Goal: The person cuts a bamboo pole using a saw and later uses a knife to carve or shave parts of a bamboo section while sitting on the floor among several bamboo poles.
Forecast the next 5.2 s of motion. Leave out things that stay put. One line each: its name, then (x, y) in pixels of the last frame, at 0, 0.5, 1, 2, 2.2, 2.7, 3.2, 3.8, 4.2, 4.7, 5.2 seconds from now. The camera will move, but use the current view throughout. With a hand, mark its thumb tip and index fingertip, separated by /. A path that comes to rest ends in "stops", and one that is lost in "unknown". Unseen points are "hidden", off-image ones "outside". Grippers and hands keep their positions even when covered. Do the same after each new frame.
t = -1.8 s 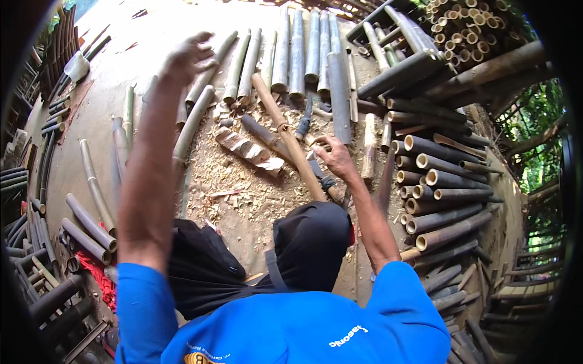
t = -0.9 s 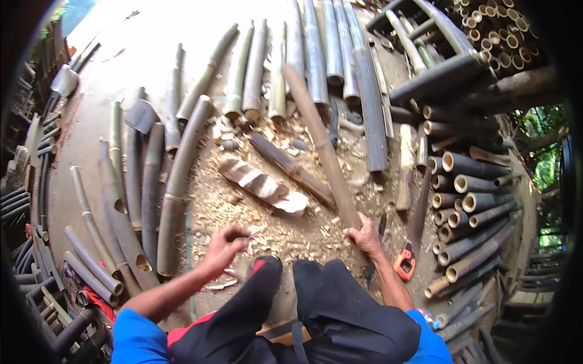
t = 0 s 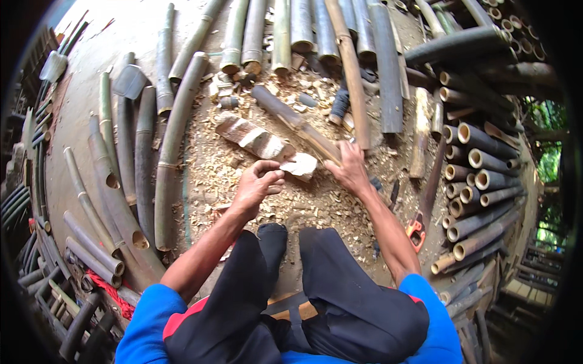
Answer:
long tan bamboo pole: (351, 68) (351, 68) (350, 50) (410, 94) stops
short dark brown bamboo section: (297, 124) (246, 164) (246, 128) (225, 133) (226, 137) (277, 141) (266, 148) (266, 148) (270, 145) (320, 155) (413, 45)
notched wooden support block: (265, 146) (265, 146) (265, 146) (265, 146) (268, 150) (283, 135) stops
pink measuring tape: (221, 208) (221, 208) (221, 208) (221, 208) (221, 208) (221, 208) (218, 209) (238, 217) (248, 224) (254, 231) (258, 236)
left hand: (280, 171)/(277, 165) (223, 145)/(232, 132) (262, 157)/(260, 148) (238, 166)/(226, 152) (237, 178)/(219, 160) (252, 174)/(247, 150) (204, 192)/(202, 184) (227, 183)/(213, 171) (237, 177)/(221, 158) (325, 192)/(318, 166) (276, 212)/(272, 190)
right hand: (327, 164)/(337, 149) (300, 215)/(306, 182) (354, 110)/(373, 100) (331, 150)/(344, 126) (286, 173)/(299, 141) (294, 177)/(314, 156) (250, 212)/(251, 205) (265, 213)/(269, 212) (270, 233)/(273, 233) (299, 199)/(284, 188) (427, 90)/(432, 83)

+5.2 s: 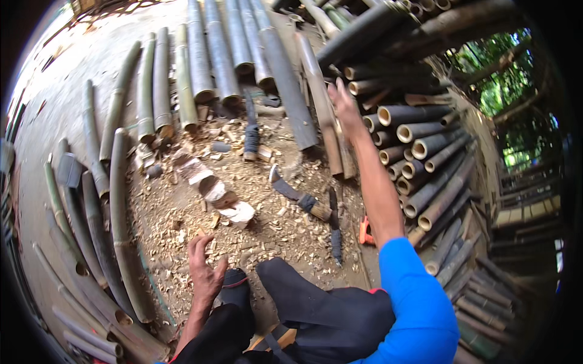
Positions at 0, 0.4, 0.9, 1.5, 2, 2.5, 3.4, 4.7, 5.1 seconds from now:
long tan bamboo pole: (322, 105) (310, 91) (289, 108) (122, 214) (195, 235) (187, 245) (189, 238) stops
short dark brown bamboo section: (307, 55) (286, 43) hidden hidden hidden hidden hidden hidden hidden
pink measuring tape: (233, 284) (233, 284) (233, 284) (233, 284) (230, 277) (230, 259) (223, 218) (205, 216) (203, 217)
left hand: (224, 259)/(213, 239) (221, 265)/(216, 252) (214, 223)/(209, 211) (130, 206)/(124, 202) (189, 258)/(180, 245) (185, 269)/(173, 251) (212, 225)/(216, 224) (181, 241)/(181, 244) (181, 246)/(182, 253)
right hand: (328, 93)/(333, 83) (321, 152)/(333, 136) (301, 184)/(293, 174) (228, 247)/(223, 230) (247, 281)/(245, 274) (238, 256)/(240, 254) (228, 160)/(227, 159) stops

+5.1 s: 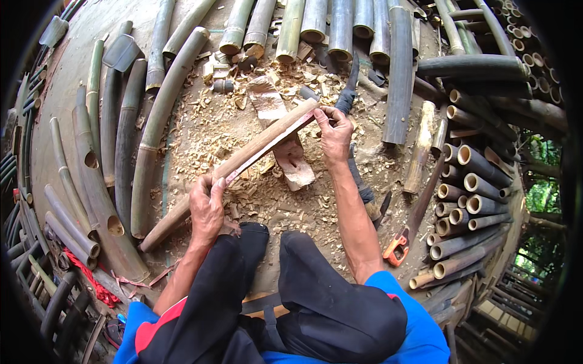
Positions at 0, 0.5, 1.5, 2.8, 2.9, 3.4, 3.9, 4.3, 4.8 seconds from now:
long tan bamboo pole: (230, 167) (230, 167) (230, 167) (231, 172) (227, 172) (235, 168) (250, 135) (266, 134) (276, 122)
notched wooden support block: (282, 134) (282, 134) (282, 134) (282, 134) (282, 134) (282, 134) (278, 166) (265, 171) (265, 171)
pink measuring tape: (255, 157) (262, 157) (243, 168) (249, 164) (245, 164) (254, 256) stops
hand saw with orange handle: (417, 212) (417, 212) (417, 212) (417, 212) (417, 212) (417, 212) (417, 212) (413, 212) (418, 227)
left hand: (222, 179)/(220, 186) (239, 173)/(244, 175) (231, 175)/(226, 176) (238, 166)/(221, 164) (234, 166)/(218, 160) (236, 169)/(230, 171) (261, 120)/(262, 136) (290, 148)/(282, 133) (270, 135)/(275, 129)
right hand: (315, 110)/(317, 110) (316, 113)/(317, 112) (320, 111)/(323, 110) (320, 109)/(326, 107) (317, 109)/(324, 107) (270, 246)/(269, 233) (274, 193)/(299, 168) (378, 250)/(389, 251) (406, 258)/(407, 261)

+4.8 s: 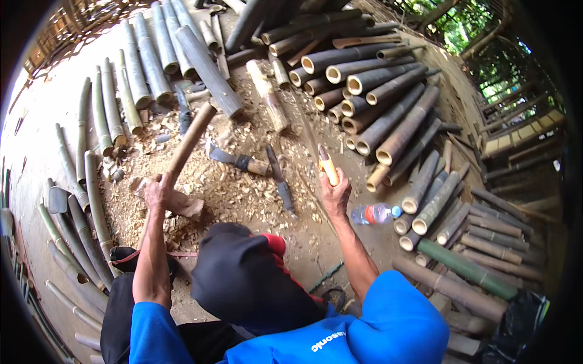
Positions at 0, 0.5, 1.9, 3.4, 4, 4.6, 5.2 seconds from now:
long tan bamboo pole: (171, 173) (169, 186) (171, 194) (172, 189) (174, 191) (171, 194) (168, 170)
hand saw with orange handle: (319, 146) (224, 204) (189, 187) (176, 184) (202, 202) (221, 218) (166, 189)
left hand: (166, 182)/(167, 177) (171, 192)/(167, 189) (179, 193)/(173, 187) (174, 193)/(169, 188) (179, 195)/(172, 190) (174, 198)/(168, 192) (189, 159)/(182, 153)
right hand: (322, 174)/(330, 176) (245, 233)/(249, 204) (210, 214)/(206, 194) (196, 206)/(189, 188) (225, 227)/(220, 211) (248, 243)/(240, 221) (191, 221)/(190, 199)

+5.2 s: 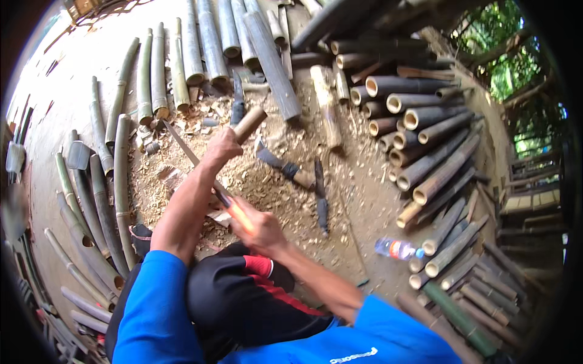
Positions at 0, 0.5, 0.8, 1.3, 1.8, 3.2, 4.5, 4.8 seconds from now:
long tan bamboo pole: (211, 157) (206, 164) (210, 161) (207, 164) (210, 166) (176, 219) stops
notched wooden support block: (196, 193) (196, 193) (196, 193) (196, 193) (196, 193) (198, 198) (177, 201) (177, 201)
pink measuring tape: (139, 237) (139, 237) (139, 237) (139, 237) (139, 237) (139, 237) (185, 265) (223, 276)
hand saw with orange handle: (211, 180) (225, 200) (216, 181) (214, 184) (235, 195) (256, 170) stops
short tan bamboo piece: hidden hidden hidden hidden hidden (113, 180) (165, 204) (164, 201)
left hand: (238, 151)/(230, 143) (230, 148)/(223, 142) (238, 148)/(231, 144) (236, 148)/(232, 142) (241, 149)/(237, 140) (120, 212)/(113, 185) (197, 287)/(181, 278) (166, 223)/(147, 209)
right hand: (233, 221)/(236, 197) (252, 243)/(255, 222) (237, 217)/(242, 204) (234, 215)/(239, 199) (261, 224)/(260, 207) (237, 217)/(226, 195) (225, 247)/(226, 244) (246, 267)/(249, 263)

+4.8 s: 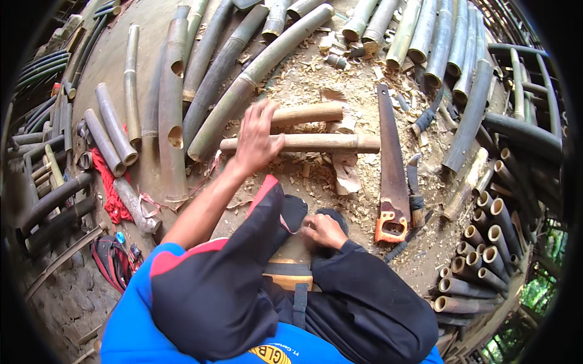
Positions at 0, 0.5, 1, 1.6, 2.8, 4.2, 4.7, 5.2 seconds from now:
long tan bamboo pole: (300, 143) (300, 143) (292, 71) (296, 114) (305, 116) (328, 141) stops
pink measuring tape: (287, 226) (286, 228) (288, 224) (285, 224) (287, 226) (200, 185) stops
hand saw with orange handle: (392, 170) (392, 170) (392, 170) (392, 170) (392, 170) (395, 170) (394, 159) (430, 212)
short tan bamboo piece: (299, 114) (287, 87) (329, 80) (329, 80) (329, 80) (253, 98) (248, 147) (246, 152)
left hand: (280, 134)/(278, 104) (302, 120)/(299, 89) (305, 95)/(315, 53) (267, 105)/(275, 95) (294, 133)/(296, 110) (288, 101)/(293, 81) (304, 135)/(307, 116) (297, 133)/(305, 115)
right hand: (302, 230)/(306, 227) (299, 225)/(301, 222) (297, 222)/(301, 218) (296, 221)/(299, 218) (299, 223)/(300, 218) (392, 235)/(403, 231) (397, 274)/(411, 269) (378, 314)/(398, 304)

